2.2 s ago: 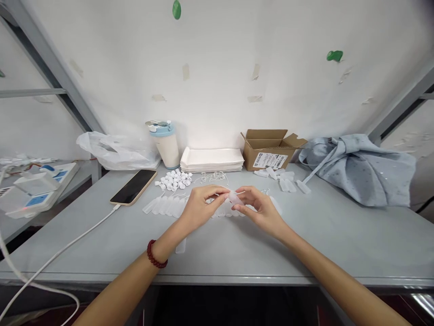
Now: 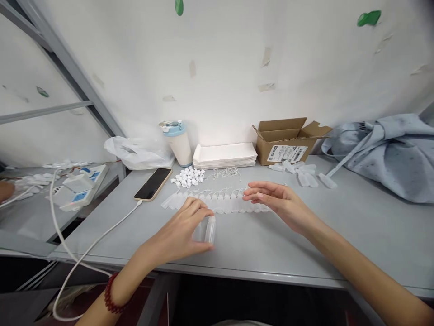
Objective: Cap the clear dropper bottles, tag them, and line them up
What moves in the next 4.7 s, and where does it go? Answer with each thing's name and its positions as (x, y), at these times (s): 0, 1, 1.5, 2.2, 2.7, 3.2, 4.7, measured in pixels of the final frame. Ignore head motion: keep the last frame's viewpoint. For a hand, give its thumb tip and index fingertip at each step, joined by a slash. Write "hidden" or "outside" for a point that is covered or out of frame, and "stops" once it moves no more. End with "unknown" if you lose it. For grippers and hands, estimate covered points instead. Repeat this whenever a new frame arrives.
clear dropper bottle: (210, 231) (202, 234) stops
clear dropper bottle: hidden hidden hidden hidden hidden (288, 169) (256, 185)
white dropper cap with tether: (212, 217) (205, 221) stops
white dropper cap with tether: hidden hidden hidden hidden (216, 169) (218, 170) (251, 180)
left hand: (214, 245)/(217, 220) (208, 248)/(208, 224) (214, 215)/(213, 203) (214, 174)/(215, 178) (217, 170)/(218, 171) (218, 173)/(217, 175) (249, 186)/(256, 187)
right hand: (258, 193)/(247, 186) (260, 188)/(253, 185) (277, 170)/(274, 167) (291, 174)/(282, 169) (289, 175)/(282, 168) (295, 172)/(285, 162) (257, 190)/(252, 179)

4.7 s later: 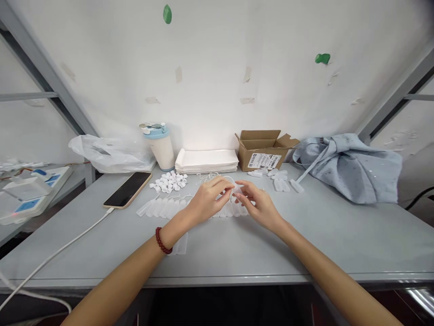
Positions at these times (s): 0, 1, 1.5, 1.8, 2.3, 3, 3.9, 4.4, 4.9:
clear dropper bottle: (237, 190) (238, 194) (232, 200) (205, 232) (193, 243) stops
white dropper cap with tether: (233, 186) (237, 184) (230, 188) (206, 218) (194, 230) stops
white dropper cap with tether: hidden hidden hidden hidden hidden hidden hidden (198, 172) (208, 174)
left hand: (230, 190)/(237, 192) (239, 202)/(242, 187) (231, 208)/(237, 193) (204, 242)/(212, 223) (191, 252)/(198, 237) (188, 249)/(196, 234) (195, 174)/(196, 177) (195, 171)/(195, 174) (209, 174)/(207, 173)
right hand: (237, 195)/(233, 184) (242, 189)/(234, 183) (241, 192)/(232, 186) (248, 183)/(243, 179) (251, 180)/(248, 177) (258, 173)/(256, 171) (261, 178)/(257, 183) (261, 176)/(260, 177) (254, 173)/(254, 175)

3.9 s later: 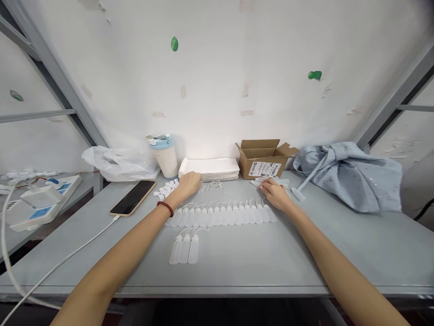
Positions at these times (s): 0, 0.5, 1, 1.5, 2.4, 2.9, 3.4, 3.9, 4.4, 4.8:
clear dropper bottle: (261, 183) (265, 182) (260, 185) (234, 194) (233, 201) (232, 199) (232, 199) (232, 199) (233, 202) (232, 204)
white dropper cap with tether: hidden (200, 180) (211, 182) (225, 190) (226, 194) (225, 197) (225, 196) (225, 196) (226, 199) (227, 200)
left hand: (197, 182)/(198, 185) (198, 179)/(198, 182) (211, 183)/(209, 182) (223, 191)/(224, 187) (227, 194)/(230, 193) (228, 196)/(229, 193) (226, 193)/(228, 194) (227, 194)/(227, 193) (229, 202)/(227, 197) (232, 205)/(229, 207)
right hand: (263, 186)/(259, 191) (263, 184)/(261, 185) (255, 181)/(255, 184) (239, 196)/(241, 197) (235, 206)/(235, 203) (235, 203)/(237, 201) (234, 203)/(236, 201) (234, 204)/(237, 201) (234, 206)/(233, 202) (232, 211)/(225, 198)

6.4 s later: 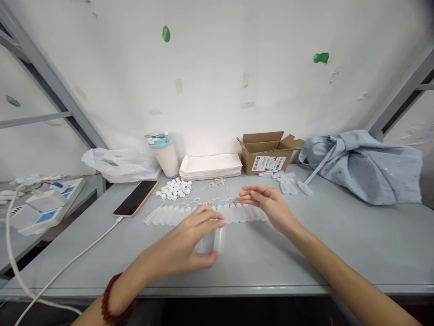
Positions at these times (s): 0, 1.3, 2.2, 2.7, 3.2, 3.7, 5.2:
clear dropper bottle: (219, 240) (206, 251) stops
clear dropper bottle: hidden hidden (283, 184) (281, 185) (246, 191) (233, 199) (233, 202)
white dropper cap with tether: (220, 225) (208, 237) stops
white dropper cap with tether: hidden hidden (198, 194) (201, 184) (220, 190) (226, 196) (229, 198)
left hand: (215, 249)/(229, 229) (202, 260)/(215, 244) (199, 194)/(200, 199) (205, 185)/(203, 185) (220, 190)/(220, 190) (226, 195)/(226, 195) (232, 202)/(234, 204)
right hand: (248, 190)/(243, 191) (259, 182)/(257, 182) (281, 176)/(276, 172) (282, 187)/(283, 183) (247, 194)/(244, 188) (235, 206)/(230, 198) (234, 207)/(229, 198)

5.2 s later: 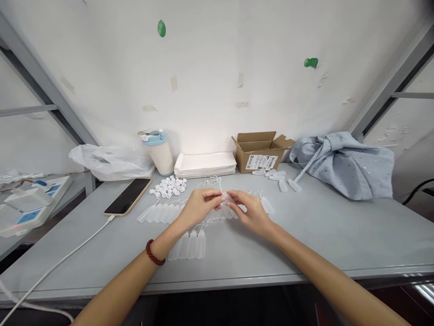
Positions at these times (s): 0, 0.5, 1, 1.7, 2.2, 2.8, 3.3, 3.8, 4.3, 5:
clear dropper bottle: (228, 198) (232, 196) (232, 201) (215, 244) (210, 245) stops
clear dropper bottle: hidden hidden hidden hidden hidden hidden hidden hidden (277, 182) (254, 179)
white dropper cap with tether: (224, 195) (231, 187) (233, 192) (217, 229) (211, 230) stops
white dropper cap with tether: hidden hidden hidden hidden hidden hidden hidden (216, 178) (216, 175) (220, 171)
left hand: (227, 198)/(229, 200) (231, 205)/(233, 190) (235, 214)/(240, 197) (216, 259)/(220, 233) (211, 258)/(215, 238) (208, 257)/(214, 236) (205, 192)/(208, 193) (212, 181)/(214, 185) (214, 180)/(217, 179) (222, 170)/(221, 171)
right hand: (229, 203)/(224, 195) (234, 196)/(231, 191) (229, 203)/(234, 197) (248, 180)/(250, 189) (247, 180)/(249, 189) (247, 180)/(250, 189) (264, 177)/(260, 175) (273, 183)/(270, 179) (282, 185)/(279, 180) (254, 180)/(254, 176)

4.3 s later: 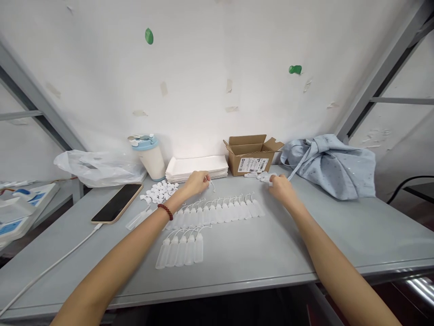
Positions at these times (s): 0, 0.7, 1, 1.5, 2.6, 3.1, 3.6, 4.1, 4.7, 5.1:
clear dropper bottle: (269, 184) (244, 182) (232, 188) (235, 186) (224, 193) (222, 195) (223, 198) (223, 199) (226, 200) (227, 201)
white dropper cap with tether: (208, 178) (211, 175) (220, 183) (209, 181) (216, 191) (214, 190) (215, 193) (218, 194) (224, 192) (225, 189)
left hand: (205, 183)/(209, 182) (213, 174)/(212, 175) (223, 181)/(222, 183) (208, 180)/(209, 182) (219, 191)/(222, 190) (215, 190)/(219, 189) (219, 192)/(221, 196) (221, 195)/(226, 202) (223, 199)/(224, 202) (230, 212)/(234, 193)
right hand: (273, 187)/(270, 182) (244, 183)/(244, 179) (232, 190)/(232, 184) (234, 188)/(235, 186) (225, 201)/(222, 189) (224, 202)/(223, 190) (224, 205)/(221, 191) (224, 204)/(221, 193) (226, 197)/(221, 193) (229, 195)/(219, 192)

